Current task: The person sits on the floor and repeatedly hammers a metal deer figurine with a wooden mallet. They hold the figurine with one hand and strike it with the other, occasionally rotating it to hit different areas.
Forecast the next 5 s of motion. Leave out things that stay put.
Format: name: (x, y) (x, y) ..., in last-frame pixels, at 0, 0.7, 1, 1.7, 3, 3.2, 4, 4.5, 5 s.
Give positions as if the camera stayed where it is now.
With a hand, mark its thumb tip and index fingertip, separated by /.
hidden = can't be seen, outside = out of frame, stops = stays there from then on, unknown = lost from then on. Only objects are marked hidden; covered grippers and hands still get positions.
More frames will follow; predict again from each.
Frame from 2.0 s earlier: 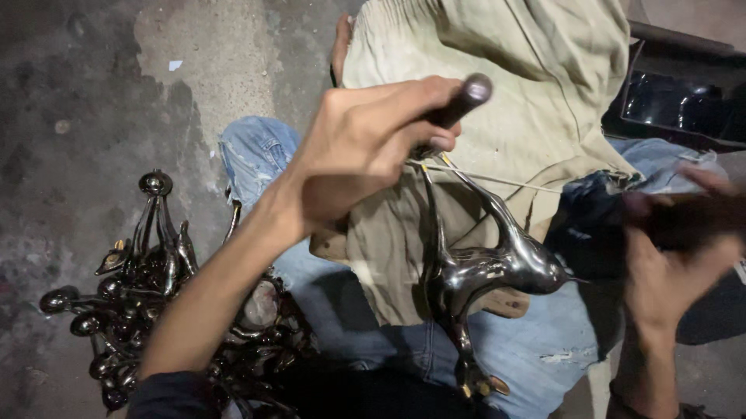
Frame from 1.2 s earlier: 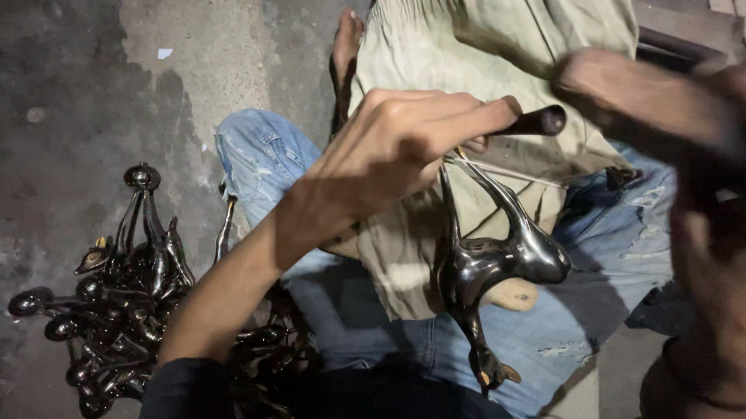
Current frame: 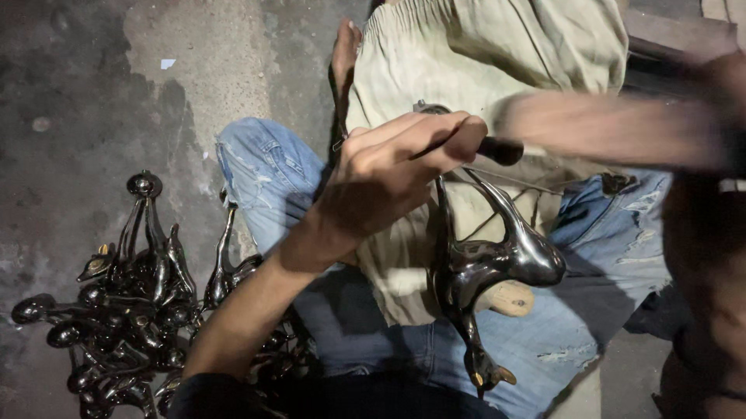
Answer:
metal chisel with red tip: (480, 144) (472, 119) (472, 112) (492, 132) (424, 112) (443, 130) (449, 149) (445, 146) (442, 148)
wooden block mallet: (624, 132) (733, 129) (720, 66) (597, 109) (713, 186) (710, 158) (664, 164) (622, 166) (629, 176)
left hand: (457, 148)/(473, 140) (443, 124)/(473, 100) (428, 120)/(469, 89) (456, 135)/(482, 127) (416, 125)/(431, 105) (439, 123)/(457, 112) (429, 130)/(460, 130) (419, 138)/(449, 119) (427, 134)/(449, 126)
right hand: (685, 185)/(708, 120) (703, 166)/(715, 113) (688, 143)/(690, 88) (691, 137)/(682, 100) (653, 180)/(687, 165) (658, 194)/(695, 175) (675, 168)/(693, 122) (664, 165)/(686, 105) (681, 164)/(714, 90)

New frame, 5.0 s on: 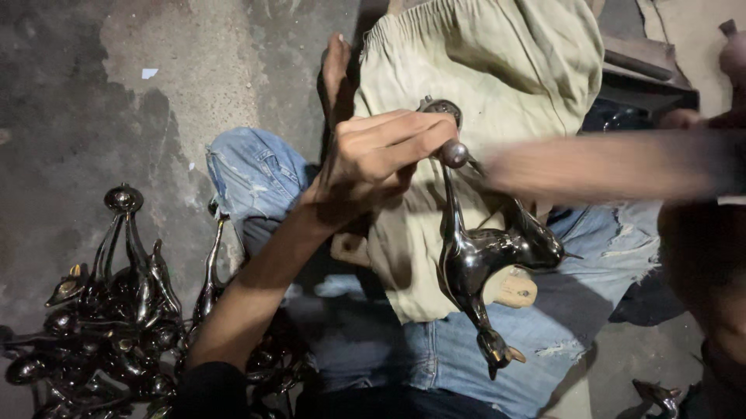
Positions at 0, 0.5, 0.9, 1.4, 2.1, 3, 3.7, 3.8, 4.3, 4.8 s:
dark metal deer figurine: (484, 249) (484, 249) (482, 245) (543, 268) (473, 278) (466, 281) stops
metal chisel with red tip: (449, 148) (360, 89) (315, 73) (393, 142) (411, 110) (472, 92) (483, 103) (480, 101) (463, 98) (462, 89)
wooden block mallet: (618, 166) (709, 222) (489, 337) outside (683, 317) (735, 19) outside (553, 37) (538, 32) (523, 28)
left hand: (435, 135)/(454, 127) (371, 96)/(397, 99) (349, 86)/(335, 67) (401, 161)/(397, 131) (409, 121)/(415, 107) (467, 125)/(454, 107) (470, 131)/(463, 120) (466, 121)/(467, 109) (457, 112)/(464, 102) (465, 118)/(454, 117)
right hand: (660, 154)/(685, 90) (657, 240)/(700, 188) (520, 365)/(496, 311) (673, 336)/(629, 290) (539, 357)/(537, 311) (642, 102)/(699, 22) (626, 93)/outside (620, 105)/outside (641, 68)/outside (614, 61)/outside

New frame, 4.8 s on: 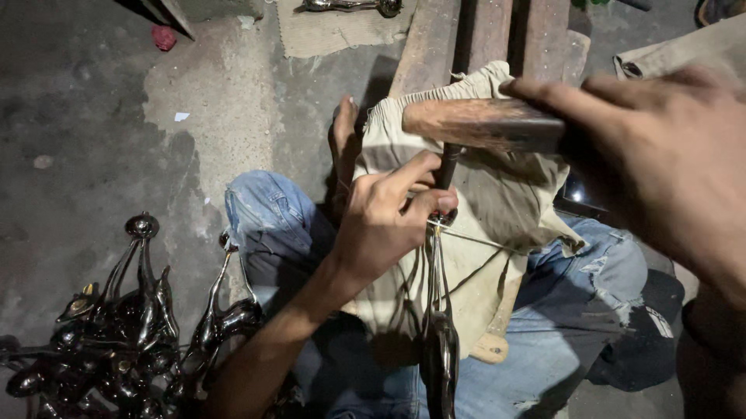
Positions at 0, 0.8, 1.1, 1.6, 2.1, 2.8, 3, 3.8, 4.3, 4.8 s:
dark metal deer figurine: (441, 338) (441, 338) (441, 338) (441, 338) (422, 362) (406, 341) stops
metal chisel with red tip: (446, 175) (451, 168) (450, 162) (402, 201) (450, 331) (454, 195) (494, 205) (526, 229) (523, 230) (519, 210)
wooden block mallet: (501, 126) (532, 79) (510, 118) (611, 252) (480, 370) (659, 416) (633, 344) (595, 276) (637, 283) (633, 287)
left hand: (448, 198)/(439, 197) (449, 186)/(444, 152) (450, 183)/(449, 146) (428, 223)/(435, 218) (449, 383)/(467, 322) (463, 221)/(476, 183) (475, 218)/(514, 183) (477, 212)/(552, 210) (490, 225)/(542, 219) (487, 218)/(549, 187)
right hand: (576, 160)/(532, 82) (586, 164)/(554, 72) (578, 136)/(548, 52) (559, 299)/(586, 270) (433, 384)/(457, 347) (598, 372)/(634, 379) (569, 315)/(599, 323) (549, 293)/(607, 256) (551, 299)/(623, 275) (575, 295)/(638, 284)

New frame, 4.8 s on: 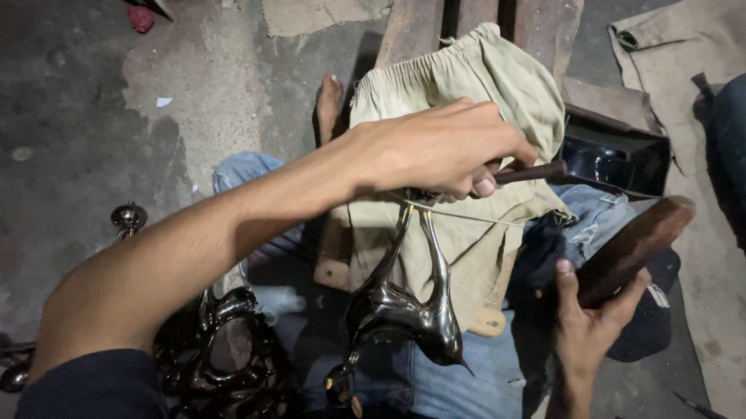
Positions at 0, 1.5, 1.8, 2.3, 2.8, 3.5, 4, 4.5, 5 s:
metal chisel with red tip: (513, 177) (487, 164) (499, 172) (508, 191) (505, 169) (482, 161) (464, 161) (483, 169) (498, 182)
wooden block mallet: (629, 253) (686, 209) (656, 203) (585, 230) (646, 237) (690, 157) (638, 129) (685, 149) (594, 234)
left hand: (481, 187)/(543, 151) (426, 167)/(491, 150) (444, 174)/(513, 152) (477, 188)/(517, 181) (471, 173)/(526, 137) (447, 151)/(503, 132) (432, 181)/(454, 160) (445, 166)/(492, 155) (447, 175)/(500, 168)
right hand: (571, 264)/(635, 250) (617, 234)/(661, 170) (602, 234)/(685, 168) (555, 252)/(604, 215) (593, 244)/(642, 229) (624, 210)/(638, 136) (630, 192)/(620, 127) (611, 195)/(623, 143) (575, 261)/(625, 221)

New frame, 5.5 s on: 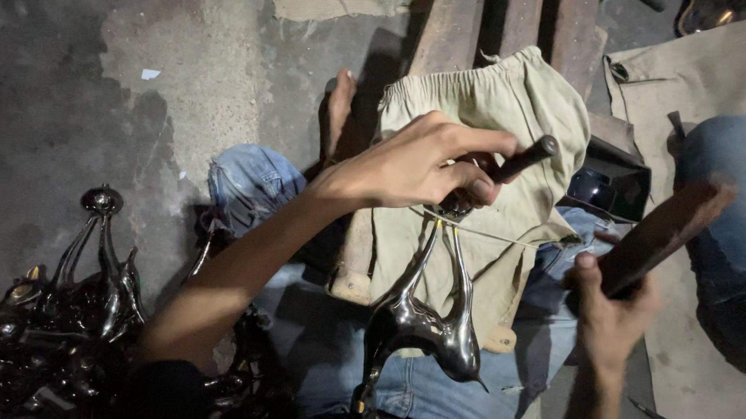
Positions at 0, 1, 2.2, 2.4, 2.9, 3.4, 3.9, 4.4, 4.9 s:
metal chisel with red tip: (511, 166) (486, 165) (494, 186) (498, 187) (475, 153) (484, 169) (459, 164) (448, 154) (455, 156)
wooden block mallet: (655, 241) (574, 123) (614, 179) (612, 189) (663, 172) (603, 149) (589, 102) (619, 55) (571, 100)
left hand: (484, 185)/(514, 155) (469, 180)/(481, 165) (487, 190)/(504, 174) (483, 188)/(504, 174) (476, 181)/(493, 147) (482, 185)/(495, 157) (458, 179)/(469, 169) (459, 174)/(462, 165) (455, 175)/(461, 169)
right hand: (584, 263)/(601, 243) (618, 158)/(616, 89) (653, 212)/(653, 148) (651, 230)/(655, 163) (643, 235)/(689, 167) (641, 175)/(644, 118) (614, 131)/(616, 82) (631, 126)/(644, 19) (589, 143)/(566, 58)

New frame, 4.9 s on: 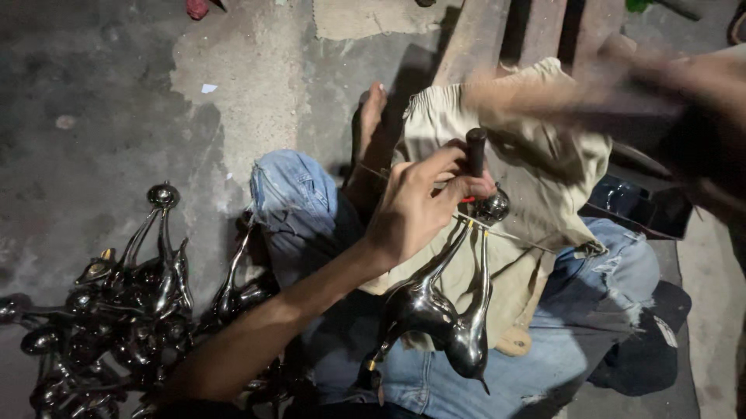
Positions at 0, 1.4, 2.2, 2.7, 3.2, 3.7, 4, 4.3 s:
metal chisel with red tip: (474, 161) (566, 177) (578, 181) (562, 179) (565, 179) (546, 157) (547, 157) (560, 163)
wooden block mallet: (583, 107) (658, 222) (732, 165) (703, 183) (678, 185) (707, 172) (730, 137) (632, 158)
left hand: (474, 178)/(481, 173) (550, 192)/(574, 163) (560, 172)/(598, 149) (546, 195)/(565, 168) (547, 190)/(573, 151) (522, 179)/(544, 147) (532, 178)/(547, 144) (517, 175)/(559, 141)
right hand: (603, 148)/(576, 68) (602, 246)/(629, 237) (643, 214)/(699, 182) (646, 213)/(716, 162) (635, 219)/(674, 178) (653, 228)/(712, 166) (682, 201)/(712, 158) (670, 206)/(675, 150)

